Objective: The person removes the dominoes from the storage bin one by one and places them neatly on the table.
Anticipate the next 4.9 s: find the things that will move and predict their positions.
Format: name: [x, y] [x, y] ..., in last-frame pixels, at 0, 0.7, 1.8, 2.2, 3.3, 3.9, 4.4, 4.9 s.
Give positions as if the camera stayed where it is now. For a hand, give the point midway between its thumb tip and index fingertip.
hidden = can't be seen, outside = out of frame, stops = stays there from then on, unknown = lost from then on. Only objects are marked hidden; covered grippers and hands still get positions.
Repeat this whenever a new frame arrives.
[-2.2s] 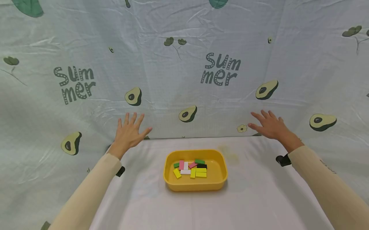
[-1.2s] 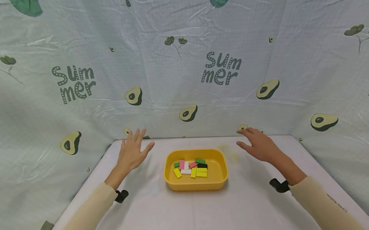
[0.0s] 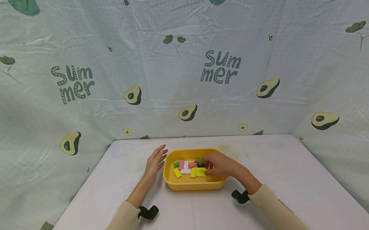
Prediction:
yellow domino: [201, 174] [201, 174] [199, 177] [199, 177] [211, 157] [223, 147] [230, 145] [234, 146]
left hand: [162, 147] [169, 150] stops
right hand: [200, 169] [199, 174] [196, 179] [196, 179] [208, 159] [220, 149] [227, 147] [230, 148]

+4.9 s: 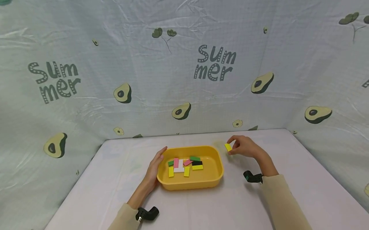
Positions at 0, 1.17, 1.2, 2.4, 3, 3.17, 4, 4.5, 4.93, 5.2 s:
right hand: [225, 149] [224, 152] [224, 152] [228, 151] [216, 145] [210, 146] [195, 163] [196, 167] [196, 169] [195, 170]

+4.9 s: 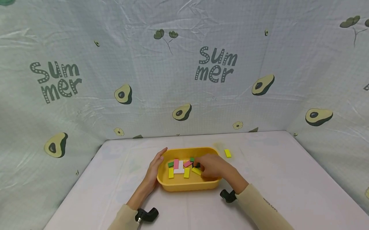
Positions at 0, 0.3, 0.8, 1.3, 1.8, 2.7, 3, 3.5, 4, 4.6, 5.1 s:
yellow domino: [197, 171] [197, 171] [196, 172] [195, 173] [194, 173] [193, 172] [194, 171] [200, 162] [210, 154] [219, 150] [226, 149]
right hand: [196, 171] [195, 172] [194, 174] [191, 174] [191, 176] [191, 175] [191, 171] [197, 163] [208, 156] [217, 152] [223, 151]

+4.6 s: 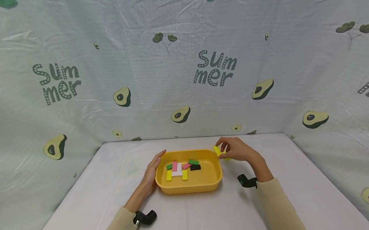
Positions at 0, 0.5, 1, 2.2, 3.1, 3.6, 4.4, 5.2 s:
yellow domino: [217, 151] [224, 151] [231, 151] [232, 158] stops
right hand: [215, 153] [221, 152] [229, 153] [231, 159] [232, 159] [232, 158] [221, 150] [199, 157]

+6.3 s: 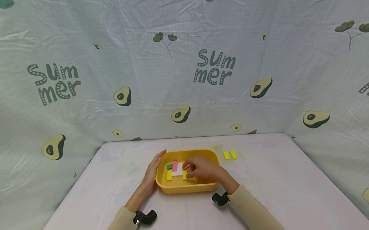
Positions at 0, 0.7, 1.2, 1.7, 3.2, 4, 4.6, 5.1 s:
yellow domino: [184, 175] [185, 176] [185, 176] [185, 177] [184, 177] [190, 170] [197, 164] [204, 160]
right hand: [183, 173] [183, 175] [183, 176] [181, 178] [182, 179] [187, 171] [195, 165] [202, 162]

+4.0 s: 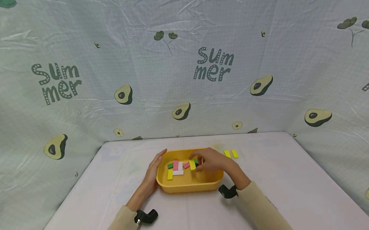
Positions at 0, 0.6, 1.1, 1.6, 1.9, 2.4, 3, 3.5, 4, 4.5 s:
yellow domino: [193, 165] [199, 159] [206, 155] [213, 150] [219, 146] [229, 143] [240, 145] [243, 153] stops
right hand: [189, 166] [197, 160] [203, 157] [210, 151] [217, 147] [227, 144] [237, 146] [240, 153] stops

